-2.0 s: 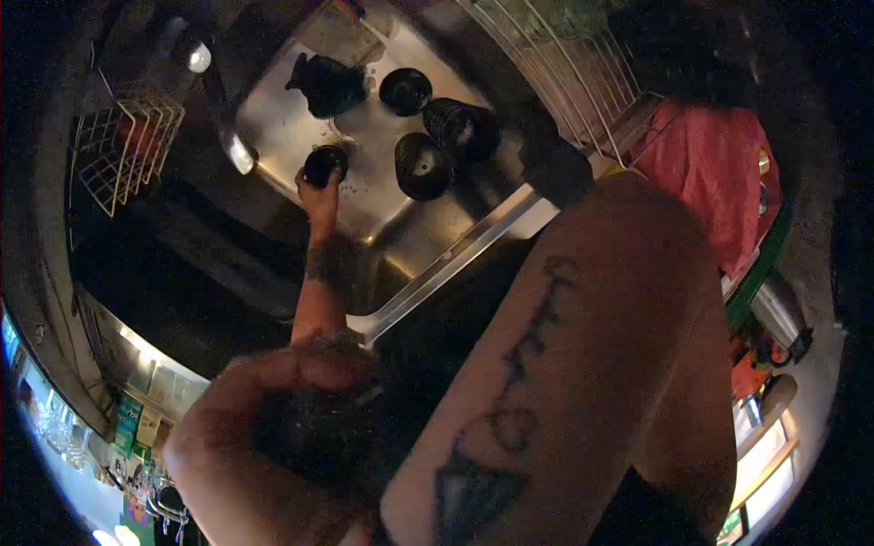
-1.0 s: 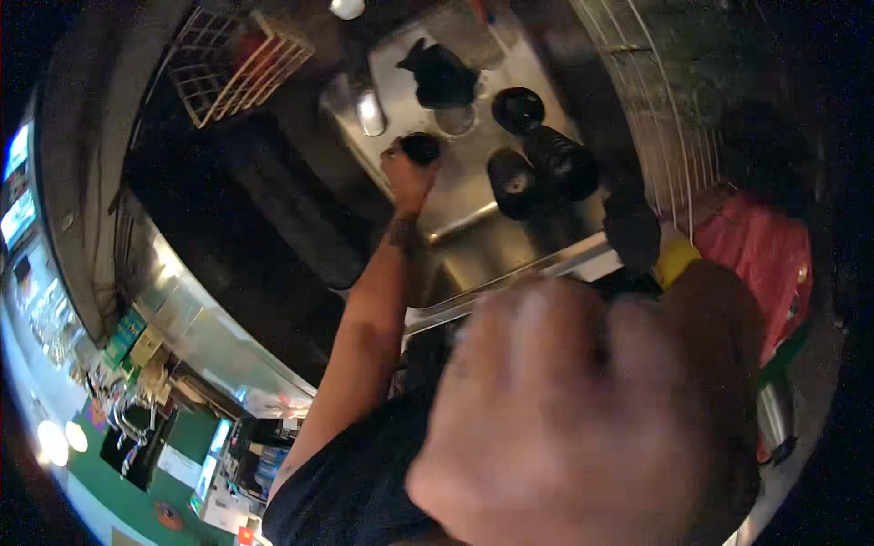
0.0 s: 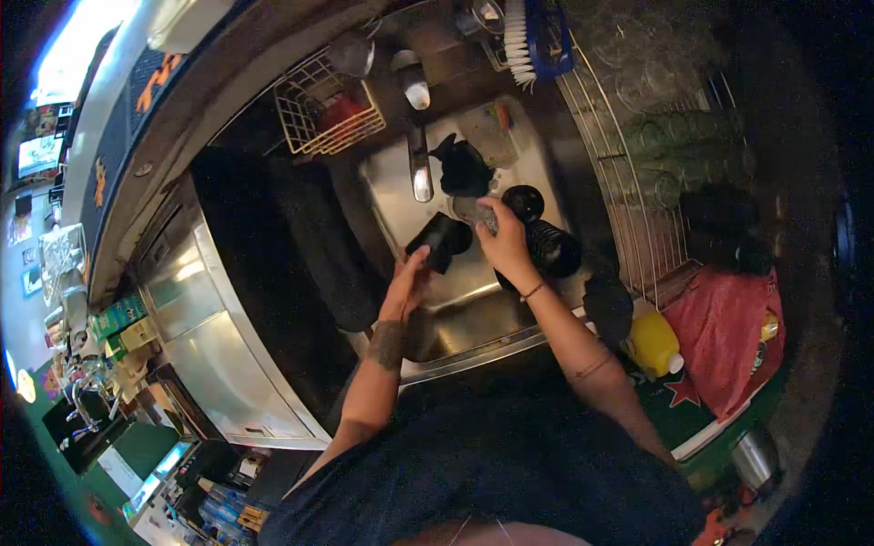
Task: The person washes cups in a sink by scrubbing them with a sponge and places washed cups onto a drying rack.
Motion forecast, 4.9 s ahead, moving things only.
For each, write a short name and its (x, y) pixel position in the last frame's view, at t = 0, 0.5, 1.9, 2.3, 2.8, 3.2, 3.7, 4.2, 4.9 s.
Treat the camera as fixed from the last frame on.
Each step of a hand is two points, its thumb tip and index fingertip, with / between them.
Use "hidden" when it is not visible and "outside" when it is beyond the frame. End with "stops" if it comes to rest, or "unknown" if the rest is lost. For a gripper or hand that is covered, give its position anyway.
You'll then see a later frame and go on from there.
black plastic cup: (441, 240) (447, 289) (432, 317) (425, 314) (421, 324) (427, 311) (428, 310) (426, 321) (412, 319)
grey scouring sponge: (483, 217) (485, 271) (427, 346) (425, 328) (428, 342) (425, 344) (428, 338) (430, 332) (429, 350)
left hand: (426, 252)/(415, 243) (474, 310)/(457, 271) (449, 328)/(426, 298) (445, 326)/(421, 294) (443, 332)/(423, 306) (450, 319)/(432, 291) (454, 320)/(438, 290) (456, 328)/(436, 296) (448, 331)/(420, 298)
right hand: (478, 222)/(479, 203) (473, 276)/(476, 252) (431, 354)/(423, 343) (432, 337)/(425, 326) (426, 345)/(419, 334) (428, 349)/(420, 334) (430, 348)/(429, 332) (429, 340)/(421, 327) (426, 353)/(422, 340)

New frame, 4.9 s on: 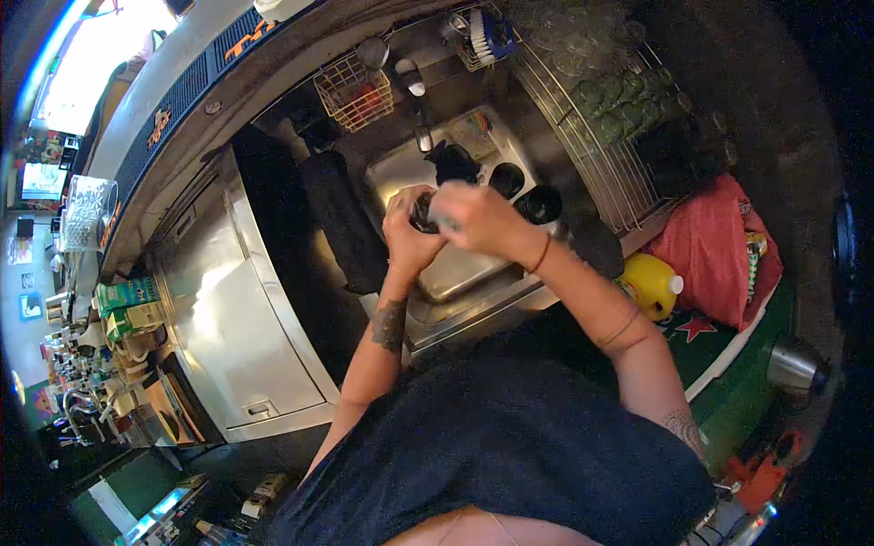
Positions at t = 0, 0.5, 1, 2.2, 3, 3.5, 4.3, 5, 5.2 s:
black plastic cup: (425, 213) (427, 210) (443, 218) (451, 225) (453, 225) (448, 241) (455, 212) (515, 163) (509, 172)
grey scouring sponge: (441, 214) (434, 215) (494, 171) (460, 235) (450, 237) (469, 195) (486, 190) hidden hidden
left hand: (455, 222)/(430, 193) (454, 215)/(436, 189) (466, 230)/(450, 196) (429, 199)/(448, 201) (437, 192)/(445, 193) (459, 218)/(469, 208) (479, 214)/(440, 216) (474, 192)/(446, 160) (437, 213)/(422, 215)
right hand: (439, 220)/(435, 203) (437, 218)/(432, 201) (486, 172)/(485, 157) (459, 252)/(465, 232) (434, 246)/(432, 218) (443, 199)/(459, 201) (481, 200)/(480, 193) (522, 152)/(531, 151) (520, 158)/(524, 155)

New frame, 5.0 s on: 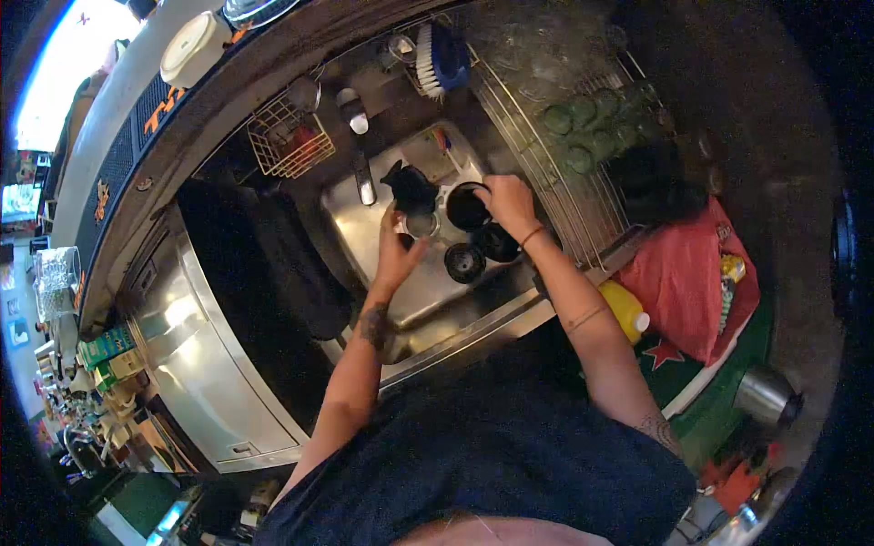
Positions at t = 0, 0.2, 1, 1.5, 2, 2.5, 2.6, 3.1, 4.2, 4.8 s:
black plastic cup: (406, 243) (406, 243) (410, 236) (412, 225) (424, 266) (379, 295) (378, 297) (387, 292) (390, 308) (401, 293)
grey scouring sponge: hidden hidden hidden hidden (433, 228) (400, 281) (407, 279) (406, 270) (412, 283) (420, 275)
left hand: (424, 241)/(393, 207) (392, 249)/(377, 249) (404, 246)/(412, 249) (386, 207)/(403, 210) (430, 264)/(416, 239) (417, 273)/(392, 253) (415, 277)/(393, 255) (424, 279)/(397, 250) (425, 276)/(403, 247) (420, 275)/(401, 243)
right hand: (475, 195)/(487, 193) (476, 192)/(482, 188) (423, 165)/(420, 157) (399, 203)/(407, 201) (424, 237)/(427, 225) (413, 285)/(400, 269) (419, 282)/(402, 267) (417, 283)/(394, 268) (427, 286)/(407, 280) (436, 276)/(415, 267)

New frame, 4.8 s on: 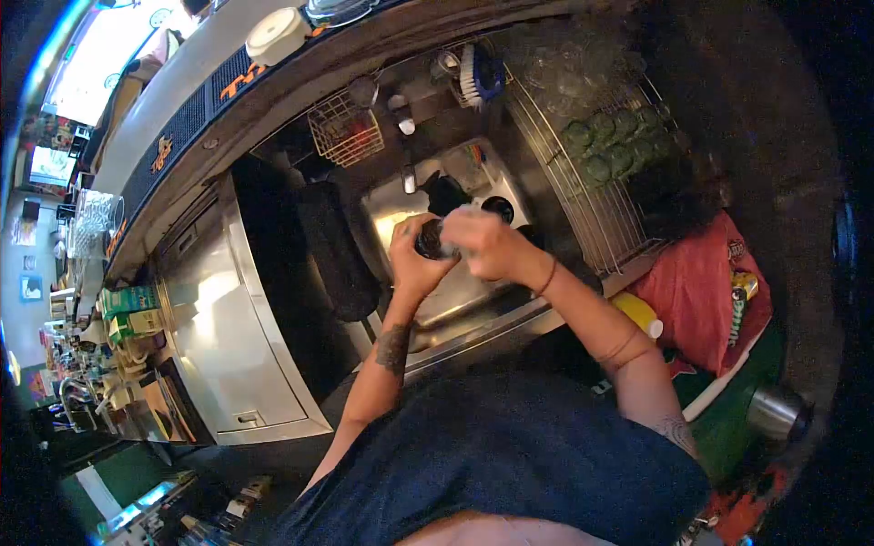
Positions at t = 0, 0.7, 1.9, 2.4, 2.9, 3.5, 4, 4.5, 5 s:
black plastic cup: (436, 239) (433, 234) (435, 256) (457, 238) (490, 213) (503, 208) (495, 214) stops
left hand: (451, 247)/(437, 217) (456, 252)/(436, 218) (416, 235)/(439, 229) (425, 218)/(438, 216) (462, 209)/(460, 205) (449, 239)/(454, 241) (465, 245)/(470, 256) (464, 249)/(468, 258) (459, 255)/(461, 256)
right hand: (465, 243)/(448, 231) (454, 235)/(447, 205) (420, 247)/(415, 239) (450, 242)/(441, 229) (486, 215)/(490, 202) (495, 216)/(493, 214) (486, 266)/(485, 250) (476, 266)/(484, 257) (640, 201)/(647, 198)

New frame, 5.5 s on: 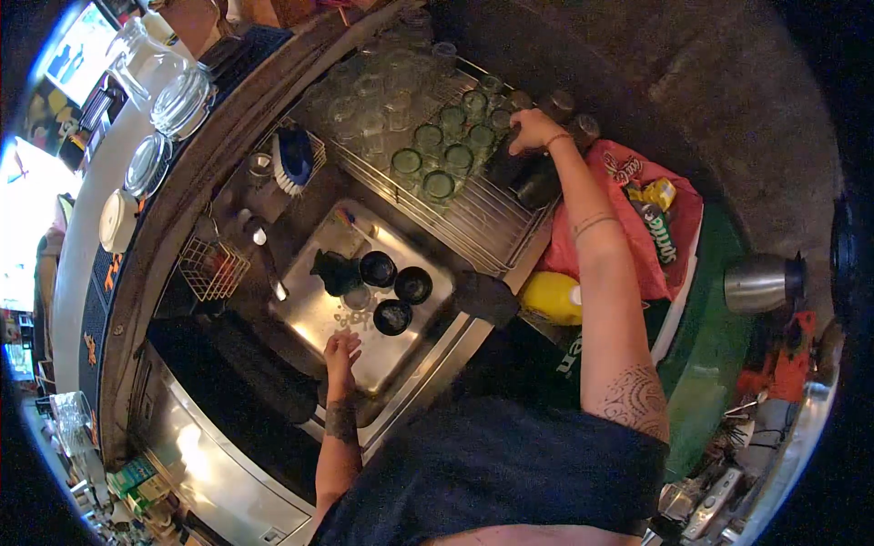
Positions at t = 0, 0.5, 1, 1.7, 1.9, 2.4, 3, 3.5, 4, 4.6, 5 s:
stack of black cups: (513, 157) (504, 169) (500, 182) (498, 182) (500, 189) (500, 197) (364, 300) (335, 354) (337, 337) (336, 329) (331, 330)
black plastic cup: hidden hidden hidden hidden hidden hidden (363, 277) (321, 354) (326, 335) (326, 324) (309, 329)
left hand: (343, 334)/(349, 331) (346, 331)/(352, 328) (343, 334)/(346, 330) (475, 197)/(492, 203) (481, 194)/(496, 198) (485, 201)/(479, 199) (393, 324)/(344, 281) (348, 354)/(323, 347) (342, 330)/(322, 330) (341, 332)/(309, 318) (325, 330)/(296, 325)
right hand: (515, 152)/(513, 125) (504, 184)/(502, 153) (469, 228)/(489, 183) (480, 210)/(505, 166) (495, 188)/(505, 175) (498, 157)/(503, 161) (369, 311)/(372, 292) (326, 370)/(291, 336) (332, 340)/(308, 320) (339, 252)/(340, 252) (376, 310)/(379, 310)

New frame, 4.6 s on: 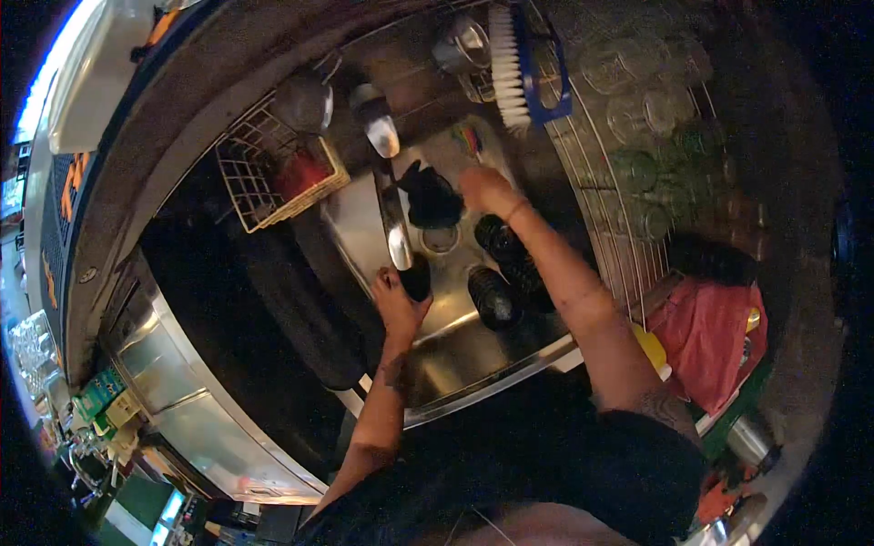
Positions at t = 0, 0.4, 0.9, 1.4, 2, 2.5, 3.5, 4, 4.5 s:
grey scouring sponge: hidden hidden (499, 294) (475, 276) (446, 254) (479, 299) (464, 359) (466, 351) (460, 359)
black plastic cup: (414, 281) (397, 290) (431, 292) (429, 278) (435, 281) (469, 330) (468, 346) (462, 346) (457, 344)
left hand: (428, 297)/(394, 266) (420, 299)/(381, 278) (405, 304)/(428, 297) (425, 292)/(428, 292) (424, 265)/(436, 261) (466, 309)/(467, 291) (484, 353)/(456, 325) (478, 349)/(459, 327) (475, 349)/(458, 328)
right hand: (470, 197)/(469, 196) (505, 309)/(506, 308) (503, 297)/(507, 275) (448, 163)/(446, 147) (444, 268)/(440, 233) (482, 299)/(483, 302) (464, 355)/(472, 346) (470, 349)/(477, 334) (462, 357)/(474, 345)

